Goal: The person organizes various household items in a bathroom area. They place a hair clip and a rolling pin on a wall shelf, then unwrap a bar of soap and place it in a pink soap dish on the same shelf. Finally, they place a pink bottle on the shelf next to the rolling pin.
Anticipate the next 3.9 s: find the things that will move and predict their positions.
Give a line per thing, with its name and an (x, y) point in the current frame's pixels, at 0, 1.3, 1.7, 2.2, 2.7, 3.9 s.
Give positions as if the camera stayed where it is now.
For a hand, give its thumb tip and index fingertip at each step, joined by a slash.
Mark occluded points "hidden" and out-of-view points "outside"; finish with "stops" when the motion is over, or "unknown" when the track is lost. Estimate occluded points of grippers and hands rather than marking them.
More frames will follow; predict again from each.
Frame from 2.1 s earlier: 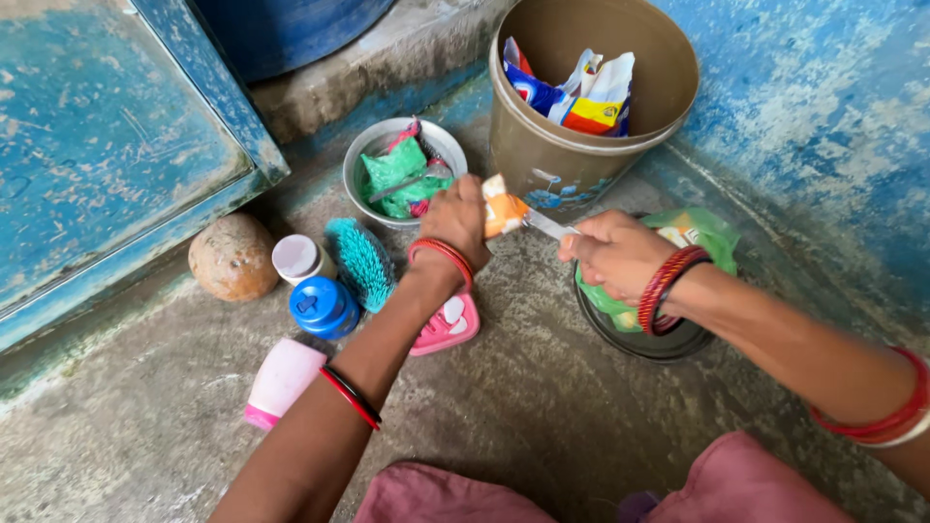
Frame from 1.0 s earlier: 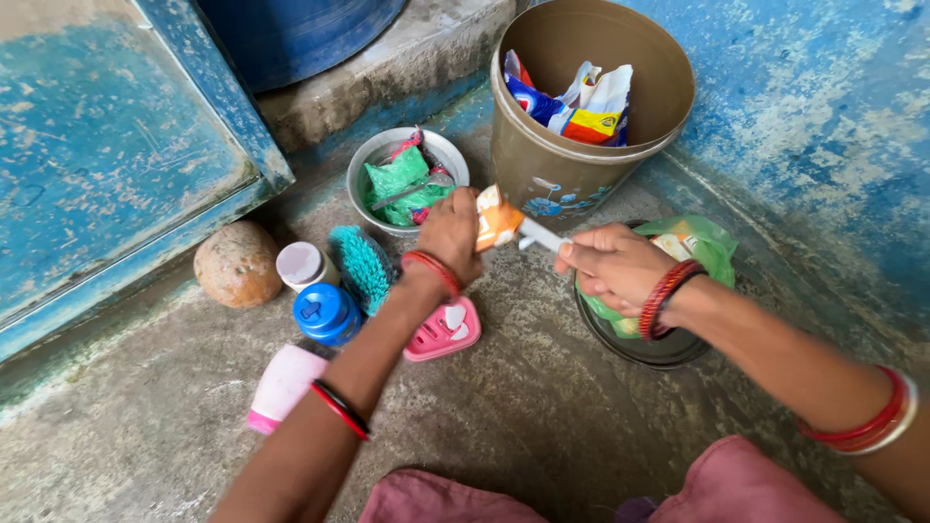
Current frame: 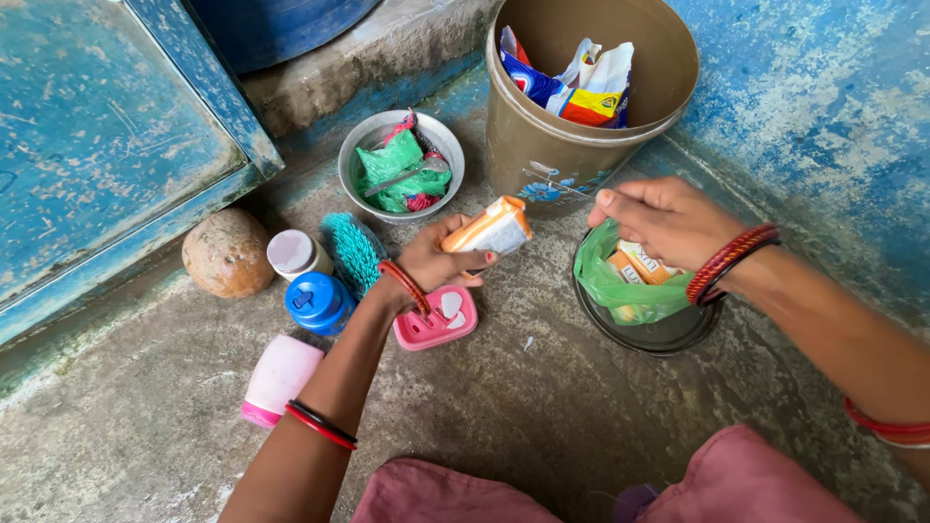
orange soap wrapper: (488, 232) (500, 208) (492, 213) (477, 190) (496, 203) (503, 212)
red-handled knife: hidden (593, 241) (590, 239) (577, 234) (589, 236) (596, 205)
left hand: (492, 259)/(487, 235) (499, 206)/(486, 184) (501, 197)/(486, 200) (472, 173)/(473, 183) (486, 184)/(491, 196) (494, 194)/(490, 214)
right hand: (605, 201)/(595, 229) (604, 250)/(588, 270) (597, 249)/(589, 268) (584, 251)/(566, 257) (604, 246)/(580, 248) (593, 228)/(597, 222)

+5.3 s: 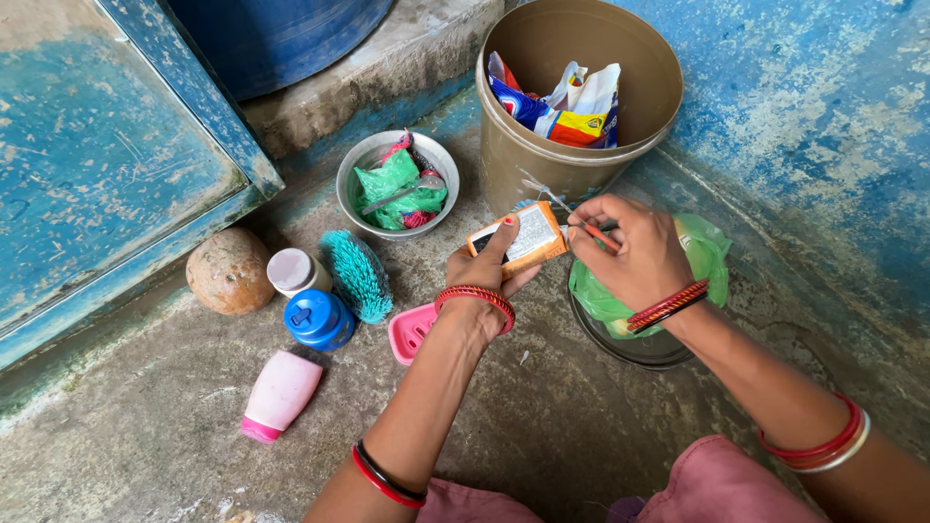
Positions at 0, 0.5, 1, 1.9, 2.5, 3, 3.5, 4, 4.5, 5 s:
orange soap wrapper: (519, 240) (522, 237) (515, 244) (505, 282) (451, 317) (421, 320) (376, 319) (402, 291) (438, 279) (468, 272)
red-handled knife: (578, 221) (586, 200) (578, 208) (566, 242) (523, 354) (514, 313) (433, 281) (452, 280) (477, 279) (477, 279)
left hand: (510, 218)/(511, 235) (516, 219)/(506, 234) (509, 225)/(509, 237) (510, 275)/(483, 269) (439, 310)/(437, 317) (406, 314)/(404, 315) (358, 315)/(362, 318) (377, 281)/(384, 286) (410, 259)/(425, 264) (441, 257)/(448, 253)
right hand: (575, 233)/(579, 220) (579, 232)/(587, 233) (559, 237)/(562, 235) (556, 271)/(554, 275) (531, 362)/(525, 348) (513, 325)/(522, 318) (442, 293)/(463, 297) (481, 257)/(481, 255) (464, 256)/(475, 251) (515, 255)/(515, 262)

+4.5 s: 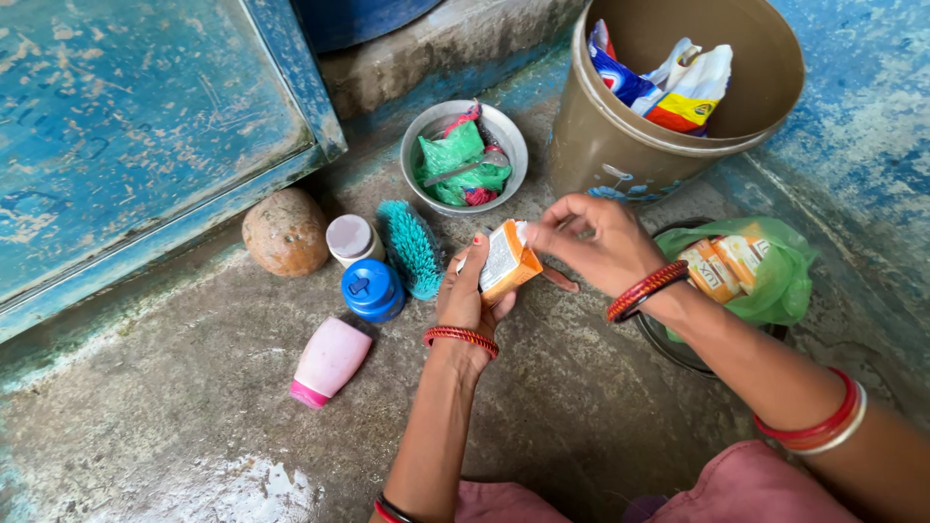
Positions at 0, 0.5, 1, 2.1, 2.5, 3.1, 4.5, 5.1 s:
orange soap wrapper: (504, 260) (536, 256) (573, 250) (661, 244) (636, 252) (602, 241) (617, 211) (606, 211)
white inner wrapping paper: hidden hidden hidden hidden hidden hidden (667, 222) (680, 204)
left hand: (478, 236)/(489, 244) (513, 238)/(514, 235) (565, 223)/(564, 225) (675, 281)/(640, 222) (646, 227)/(622, 236) (613, 226)/(573, 231) (620, 211)/(590, 184) (604, 206)/(582, 198)
right hand: (538, 239)/(546, 236) (590, 244)/(587, 252) (634, 240)/(635, 227) (713, 228)/(718, 224) (680, 262)/(677, 243) (648, 265)/(649, 260) (660, 237)/(662, 225) (669, 223)/(658, 216)

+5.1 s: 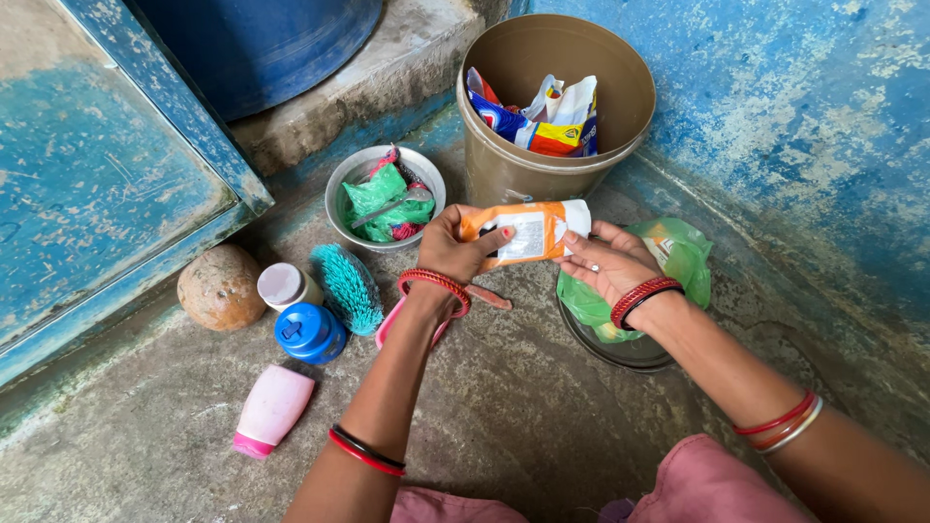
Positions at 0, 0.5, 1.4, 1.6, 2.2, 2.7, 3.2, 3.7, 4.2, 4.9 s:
orange soap wrapper: (514, 232) (506, 240) (513, 245) (531, 258) (511, 242) (476, 262) (398, 310) (378, 304) (342, 340) (327, 318)
white inner wrapping paper: (577, 218) (543, 199) (557, 207) (556, 213) (524, 218) (498, 255) (418, 303) (404, 319) (389, 318) (374, 261)
left hand: (508, 229)/(490, 223) (496, 244)/(494, 232) (500, 245)/(504, 219) (536, 263)/(521, 226) (507, 227)/(496, 227) (484, 268)/(491, 247) (414, 293)/(408, 255) (400, 285)/(377, 270) (369, 315)/(354, 290) (350, 274)/(356, 273)
right hand: (572, 235)/(565, 230) (549, 223)/(544, 188) (564, 217)/(556, 190) (563, 225)/(546, 198) (555, 237)/(552, 213) (518, 276)/(512, 265) (432, 327)/(426, 309) (435, 322)/(429, 315) (422, 334)/(414, 295) (439, 323)/(411, 292)

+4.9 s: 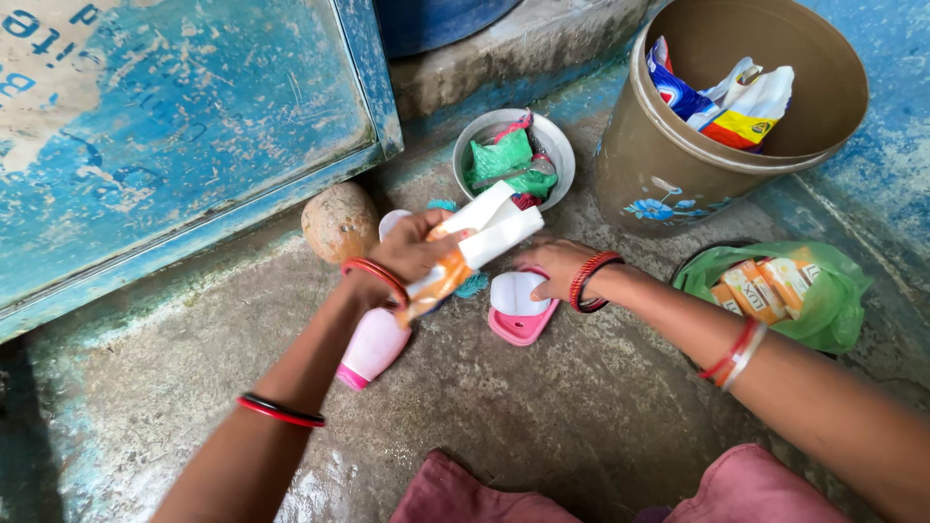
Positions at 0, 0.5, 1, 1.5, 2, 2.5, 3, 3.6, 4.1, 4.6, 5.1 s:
orange soap wrapper: (439, 272) (509, 295) (542, 278) (556, 284) (551, 293) (544, 303) (523, 314) (501, 326) (483, 324) (489, 317) (500, 325)
white inner wrapping paper: (494, 225) (561, 246) (594, 248) (602, 254) (599, 262) (578, 263) (559, 279) (552, 291) (543, 294) (534, 295) (538, 281)
left hand: (470, 234)/(472, 233) (531, 219)/(534, 226) (558, 305)/(534, 190) (566, 312)/(561, 198) (553, 324)/(556, 202) (556, 328)/(554, 209) (534, 329)/(537, 229) (503, 347)/(504, 307) (480, 346)/(496, 322) (486, 339)/(500, 325) (512, 317)/(519, 310)
right hand: (535, 300)/(513, 263) (561, 269)/(547, 223) (600, 271)/(585, 228) (604, 257)/(594, 240) (620, 230)/(596, 240) (585, 248)/(575, 246) (550, 278)/(552, 267) (547, 292)/(547, 278) (536, 295)/(536, 282) (523, 301)/(527, 283) (527, 291)/(529, 275)

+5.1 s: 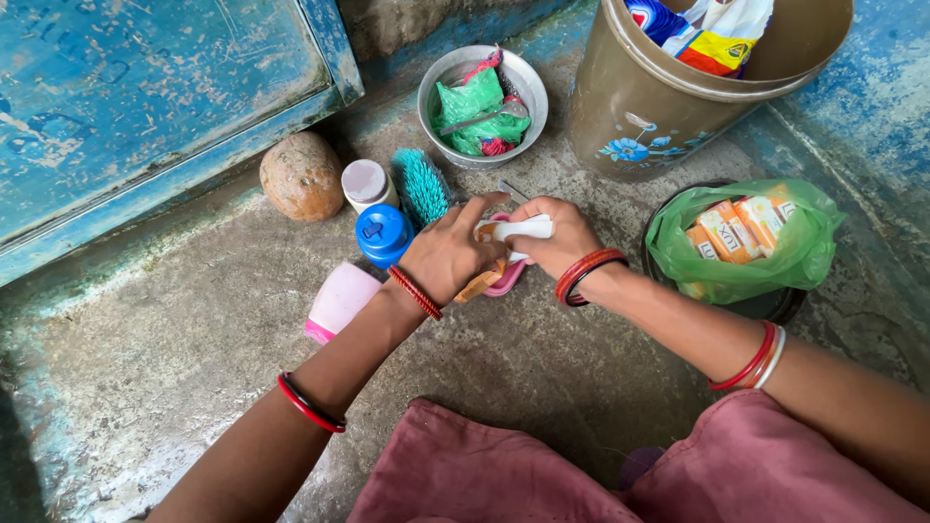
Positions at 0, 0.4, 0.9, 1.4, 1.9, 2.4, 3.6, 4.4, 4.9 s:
orange soap wrapper: (481, 276) (491, 287) (516, 215) (516, 179) (426, 119) (334, 47) (375, 133) stops
white soap bar: (489, 236) (489, 236) (489, 236) (489, 236) (489, 236) (489, 236) (489, 236) (484, 259) (485, 248)
white inner wrapping paper: (522, 231) (532, 248) (562, 175) (532, 164) hidden hidden hidden hidden hidden
left hand: (494, 268)/(501, 260) (510, 265)/(519, 257) (511, 271)/(498, 176) (532, 215)/(492, 139) (457, 154)/(391, 57) (374, 115)/(261, 27) (420, 159)/(394, 126) (507, 300)/(449, 251) (513, 300)/(445, 244)
right hand: (511, 242)/(513, 225) (517, 246)/(512, 238) (540, 195)/(533, 157) (539, 136)/(523, 107) (446, 117)/(448, 127) (352, 48)/(359, 40) (446, 154)/(434, 139) (495, 272)/(474, 246) (509, 252)/(477, 243)

